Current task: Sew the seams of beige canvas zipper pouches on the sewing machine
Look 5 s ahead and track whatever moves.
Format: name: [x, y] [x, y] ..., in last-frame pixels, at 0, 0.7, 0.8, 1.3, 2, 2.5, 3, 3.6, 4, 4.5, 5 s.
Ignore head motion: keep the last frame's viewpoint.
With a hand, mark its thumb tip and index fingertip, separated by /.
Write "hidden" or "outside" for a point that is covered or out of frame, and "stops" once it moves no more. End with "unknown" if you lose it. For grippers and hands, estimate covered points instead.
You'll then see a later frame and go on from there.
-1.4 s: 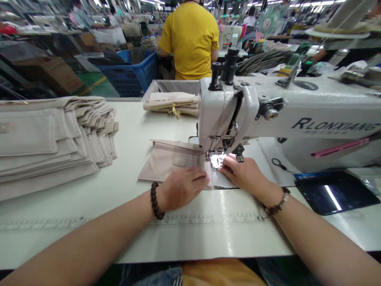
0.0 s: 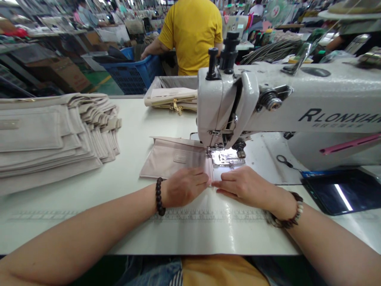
beige canvas zipper pouch: [177, 160] [178, 152] [178, 148] [178, 140] [179, 140] [177, 140] [180, 148] [193, 197] [193, 200] stops
left hand: [208, 187]/[210, 184] [205, 177]/[209, 175] [205, 172]/[209, 169] [204, 161]/[206, 159] [204, 158]/[206, 158] [204, 159]/[205, 160] [186, 159]/[191, 144] [214, 248]/[208, 203] [196, 231]/[207, 213] [213, 254]/[222, 241] [212, 251]/[218, 240]
right hand: [218, 189]/[216, 187] [216, 180]/[214, 177] [215, 176]/[212, 172] [214, 175]/[213, 171] [215, 176]/[213, 172] [214, 175]/[213, 172] [214, 176]/[214, 172] [218, 182]/[217, 178] [231, 254]/[223, 238] [226, 263]/[231, 266] [231, 265]/[227, 260]

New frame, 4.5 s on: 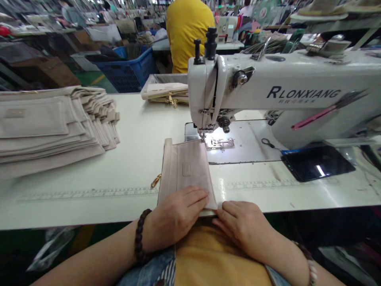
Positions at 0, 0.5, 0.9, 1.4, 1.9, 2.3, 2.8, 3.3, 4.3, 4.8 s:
beige canvas zipper pouch: [188, 175] [187, 175] [187, 175] [186, 175] [185, 171] [184, 160] [183, 143] [183, 130] [181, 124] [182, 123]
left hand: [205, 207]/[213, 201] [204, 208]/[210, 203] [206, 216]/[210, 205] [207, 211]/[208, 204] [202, 205]/[209, 201] [202, 189]/[206, 186] [198, 163]/[203, 165] [197, 152]/[202, 150] [197, 145]/[200, 144] [197, 144]/[200, 144]
right hand: [215, 217]/[220, 222] [220, 219]/[217, 218] [220, 219]/[218, 220] [219, 212]/[213, 204] [217, 214]/[214, 218] [212, 191]/[210, 197] [211, 172]/[209, 172] [207, 158]/[205, 156] stops

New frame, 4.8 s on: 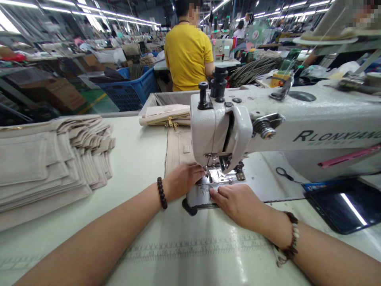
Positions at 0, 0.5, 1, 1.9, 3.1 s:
beige canvas zipper pouch: [183, 153] [174, 163] [177, 207] [175, 195] [174, 173]
metal swing-away seam guide: [224, 178] [224, 178] [224, 178] [224, 178] [230, 192]
left hand: [201, 178]/[205, 177] [187, 197]/[185, 173] [201, 227]/[206, 205] [207, 212]/[213, 209] [201, 185]/[207, 182]
right hand: [214, 199]/[212, 195] [214, 201]/[219, 199] [225, 215]/[217, 202] [219, 212]/[223, 217] [225, 196]/[232, 200]

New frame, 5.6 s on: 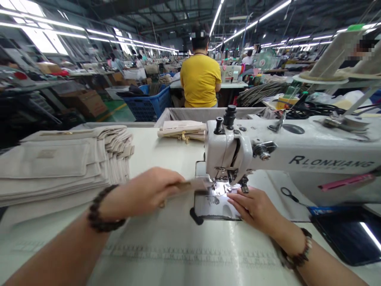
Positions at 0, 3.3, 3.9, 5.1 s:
beige canvas zipper pouch: [51, 158] [27, 159] outside outside
right hand: [232, 200]/[227, 197] outside/[167, 245] outside [228, 280]/outside

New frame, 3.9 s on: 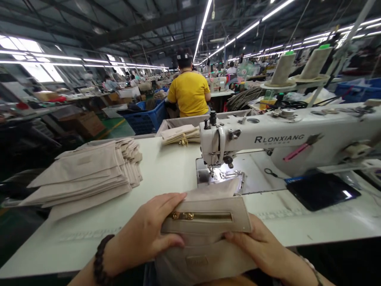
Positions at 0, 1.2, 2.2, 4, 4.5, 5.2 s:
beige canvas zipper pouch: [204, 237] [207, 238] [201, 233] [192, 205] [192, 203] [186, 208]
left hand: [183, 240]/[184, 196] [215, 208]/[214, 202] [210, 192]/[212, 194] [212, 187]/[211, 190] [211, 188]/[211, 190] [209, 187]/[208, 190]
right hand: [227, 233]/[212, 222] [220, 211]/[232, 231] [216, 202]/[226, 214] unknown

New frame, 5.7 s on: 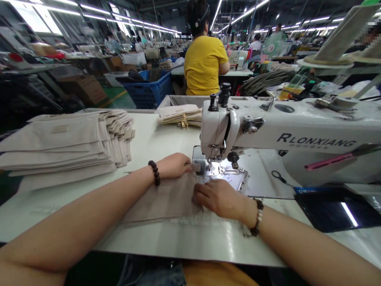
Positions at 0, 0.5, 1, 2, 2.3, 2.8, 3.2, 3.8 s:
beige canvas zipper pouch: [164, 199] [185, 180] [188, 183] [187, 182] [187, 181] [186, 182] [186, 177] [189, 175]
metal swing-away seam guide: [244, 180] [244, 180] [244, 180] [244, 180] [244, 180] [244, 180] [244, 180] [239, 189]
left hand: [192, 168]/[189, 172] [205, 159]/[206, 160] [205, 160]/[204, 162] [206, 160]/[207, 162] [206, 159]/[207, 160] [206, 161]/[208, 163] [205, 157]/[206, 157] [202, 166]/[204, 164]
right hand: [199, 200]/[201, 201] [215, 189]/[212, 191] [213, 191]/[214, 194] [212, 191]/[211, 195] [212, 189]/[211, 192] [212, 191]/[210, 194] [214, 184]/[209, 184] [236, 195]/[230, 183]

